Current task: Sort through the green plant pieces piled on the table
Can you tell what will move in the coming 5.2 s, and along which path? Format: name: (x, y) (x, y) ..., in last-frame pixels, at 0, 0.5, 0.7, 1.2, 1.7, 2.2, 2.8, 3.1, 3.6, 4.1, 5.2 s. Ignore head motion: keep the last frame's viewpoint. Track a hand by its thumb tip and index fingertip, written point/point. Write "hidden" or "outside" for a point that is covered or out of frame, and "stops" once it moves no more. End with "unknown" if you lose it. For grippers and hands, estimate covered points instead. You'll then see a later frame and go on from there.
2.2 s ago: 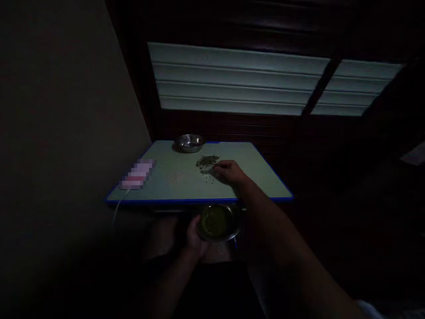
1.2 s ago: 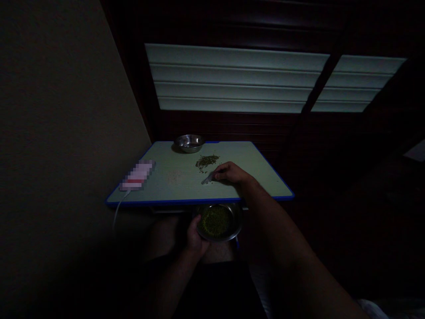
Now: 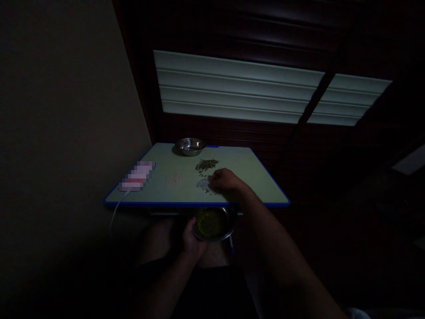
steel bowl of green beans: (214, 223) (214, 223) (214, 223) (209, 223) (202, 220) (209, 223) (214, 224) stops
clear plastic scraper: (205, 183) (204, 192) (205, 195) (202, 184) (197, 192) (199, 175) (209, 170) (209, 170) (210, 172) stops
left hand: (196, 217)/(201, 211) (196, 217)/(201, 210) (197, 217)/(201, 209) (190, 217)/(193, 209) (184, 214)/(187, 207) (190, 215)/(195, 211) (195, 215)/(201, 211) stops
right hand: (211, 187)/(212, 184) (212, 194)/(211, 189) (213, 196)/(212, 192) (208, 186)/(210, 182) (202, 192)/(198, 187) (207, 174)/(210, 174) (219, 171)/(216, 169) (216, 172)/(214, 171) (217, 172)/(215, 172) (221, 170)/(219, 170) (220, 170)/(218, 171)

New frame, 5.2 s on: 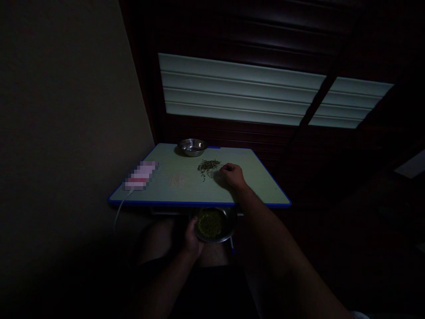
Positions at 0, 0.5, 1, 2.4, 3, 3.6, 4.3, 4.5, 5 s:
clear plastic scraper: (214, 173) (214, 173) (213, 174) (210, 175) (210, 174) (214, 176) (207, 175) (206, 178) (205, 182)
right hand: (221, 171)/(220, 172) (221, 172)/(219, 173) (220, 172)/(219, 173) (216, 175)/(216, 176) (217, 174)/(217, 175) (222, 175)/(221, 177) (215, 177)/(213, 176) (211, 179)/(208, 172) (211, 182)/(207, 177)

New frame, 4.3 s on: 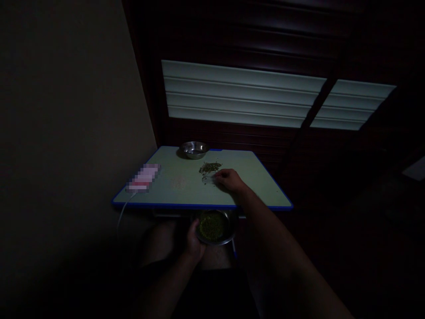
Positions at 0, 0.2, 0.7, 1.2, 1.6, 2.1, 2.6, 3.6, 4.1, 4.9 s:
clear plastic scraper: (209, 177) (207, 180) (206, 184) (197, 189) (204, 186) (210, 192) (207, 186) (208, 171) (207, 176) (213, 177)
right hand: (216, 179)/(215, 178) (213, 181)/(210, 175) (212, 184)/(208, 180) (201, 187)/(197, 183) (212, 183)/(210, 180) (217, 194)/(218, 189) (215, 189)/(216, 185) (214, 175)/(212, 172) (213, 178)/(211, 177) (221, 176)/(219, 178)

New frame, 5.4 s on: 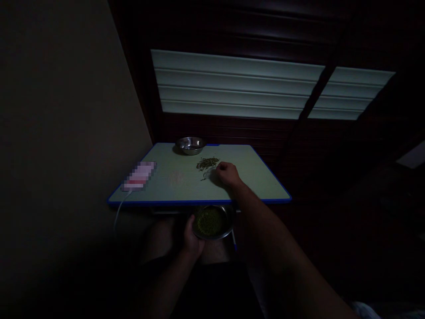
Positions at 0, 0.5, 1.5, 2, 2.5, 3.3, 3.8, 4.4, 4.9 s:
clear plastic scraper: (210, 173) (210, 174) (210, 175) (208, 177) (209, 173) (206, 175) (205, 176) (202, 184) (203, 191)
right hand: (218, 170)/(216, 172) (217, 171)/(216, 173) (216, 171)/(215, 173) (215, 173)/(214, 176) (217, 171)/(215, 173) (213, 171)/(213, 173) (211, 173)/(212, 175) (207, 181)/(209, 183) (209, 190)/(210, 190)

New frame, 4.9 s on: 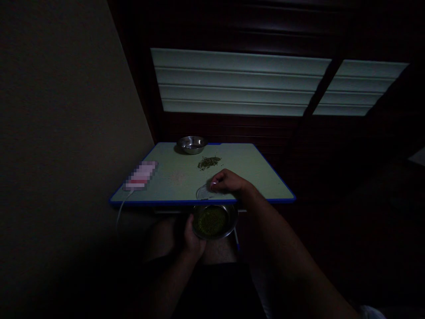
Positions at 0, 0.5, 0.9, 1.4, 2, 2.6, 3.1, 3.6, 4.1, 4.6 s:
clear plastic scraper: (205, 191) (206, 190) (206, 186) (207, 192) (207, 181) (225, 164) (222, 167) (209, 173) (191, 173) (189, 166)
right hand: (211, 190)/(211, 190) (214, 190)/(214, 190) (211, 185)/(213, 185) (214, 190)/(215, 190) (216, 178)/(217, 179) (231, 163)/(228, 164) (229, 169)/(229, 169) (213, 179)/(216, 179) (192, 181)/(197, 177) (193, 169)/(194, 169)

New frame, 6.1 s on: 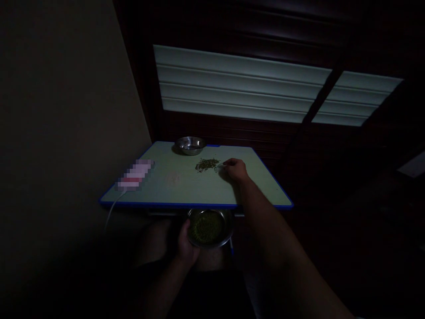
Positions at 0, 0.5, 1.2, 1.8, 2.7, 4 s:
clear plastic scraper: (219, 166) (218, 164) (216, 163) (212, 166) (206, 179) (214, 185)
right hand: (226, 168)/(223, 164) (225, 166)/(221, 163) (223, 165)/(219, 162) (218, 167)/(214, 165) (211, 178)/(208, 174) (212, 179)/(216, 178)

